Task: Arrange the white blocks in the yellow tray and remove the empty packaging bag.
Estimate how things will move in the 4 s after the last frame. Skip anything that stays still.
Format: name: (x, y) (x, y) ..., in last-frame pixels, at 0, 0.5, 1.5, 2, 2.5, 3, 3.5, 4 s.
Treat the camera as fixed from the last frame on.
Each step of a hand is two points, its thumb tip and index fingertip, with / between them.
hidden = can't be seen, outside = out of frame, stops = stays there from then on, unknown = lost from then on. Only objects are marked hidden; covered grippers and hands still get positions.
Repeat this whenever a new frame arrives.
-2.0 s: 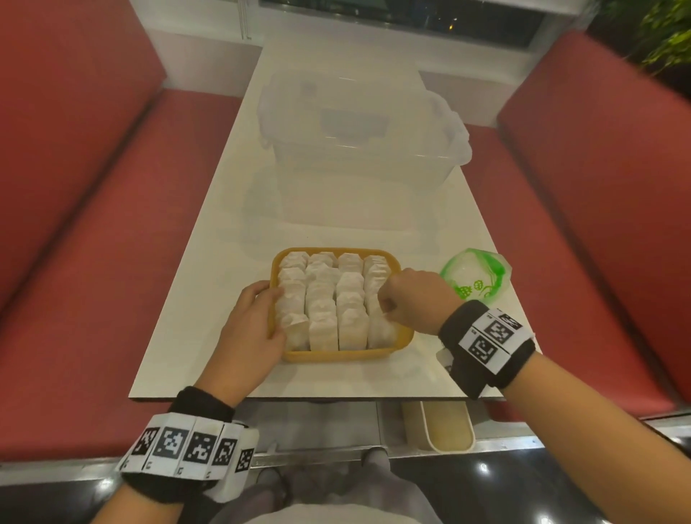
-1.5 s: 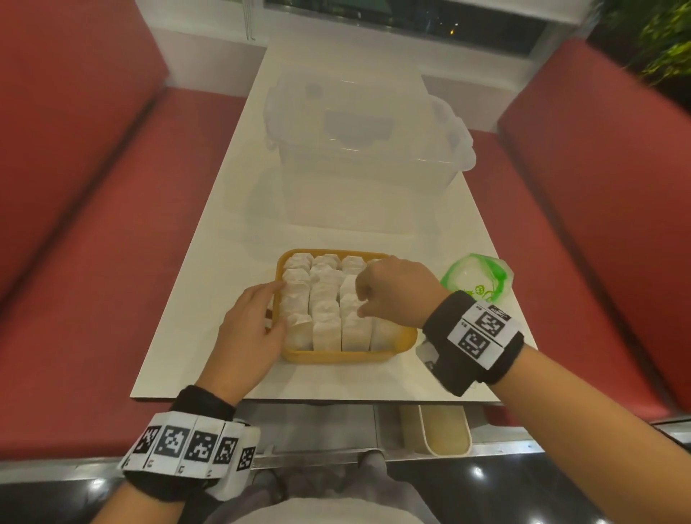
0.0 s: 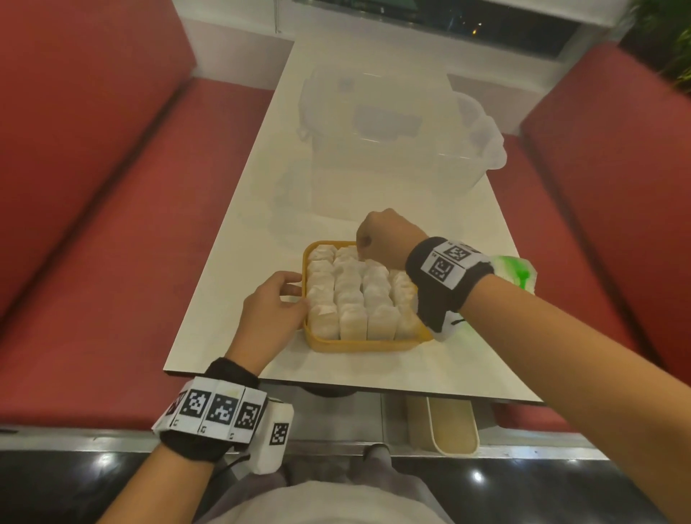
right hand: (366, 248)/(361, 252) (362, 258)/(359, 258) (359, 313)/(359, 308) (350, 275)/(349, 271) (351, 258)/(349, 265) (349, 279)/(350, 274) (350, 296)/(351, 288) (352, 297)/(349, 290)

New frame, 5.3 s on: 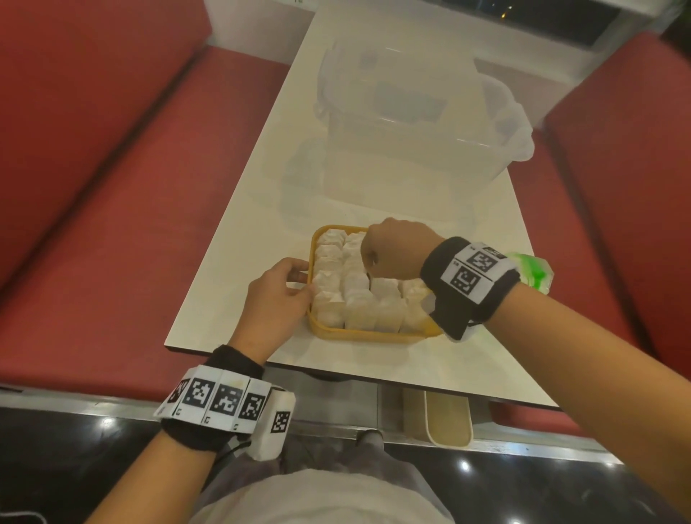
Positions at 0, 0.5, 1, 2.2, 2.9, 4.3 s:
right hand: (371, 266)/(371, 270) (366, 275)/(365, 277) (368, 254)/(365, 255) (353, 240)/(350, 232) (365, 245)/(359, 249) (380, 254)/(380, 255)

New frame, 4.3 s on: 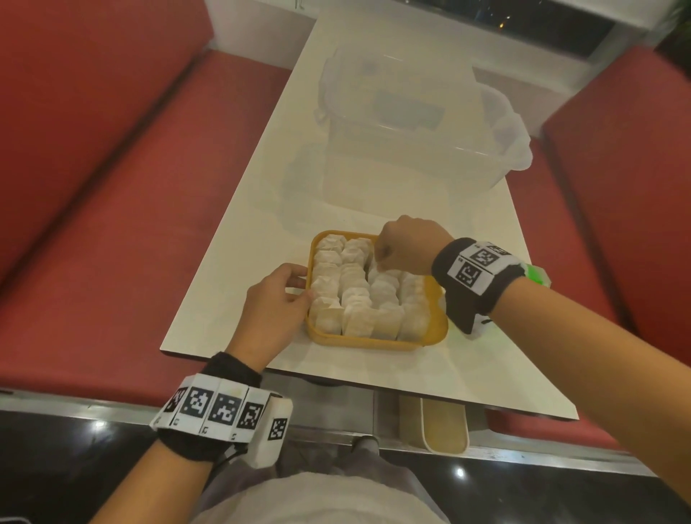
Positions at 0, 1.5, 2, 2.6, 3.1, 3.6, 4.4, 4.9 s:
right hand: (378, 260)/(379, 261) (338, 249)/(351, 247) (335, 255)/(342, 252) (367, 267)/(365, 270) (367, 273)/(371, 272) (399, 294)/(400, 291) (395, 269)/(392, 267) (397, 272)/(405, 270)

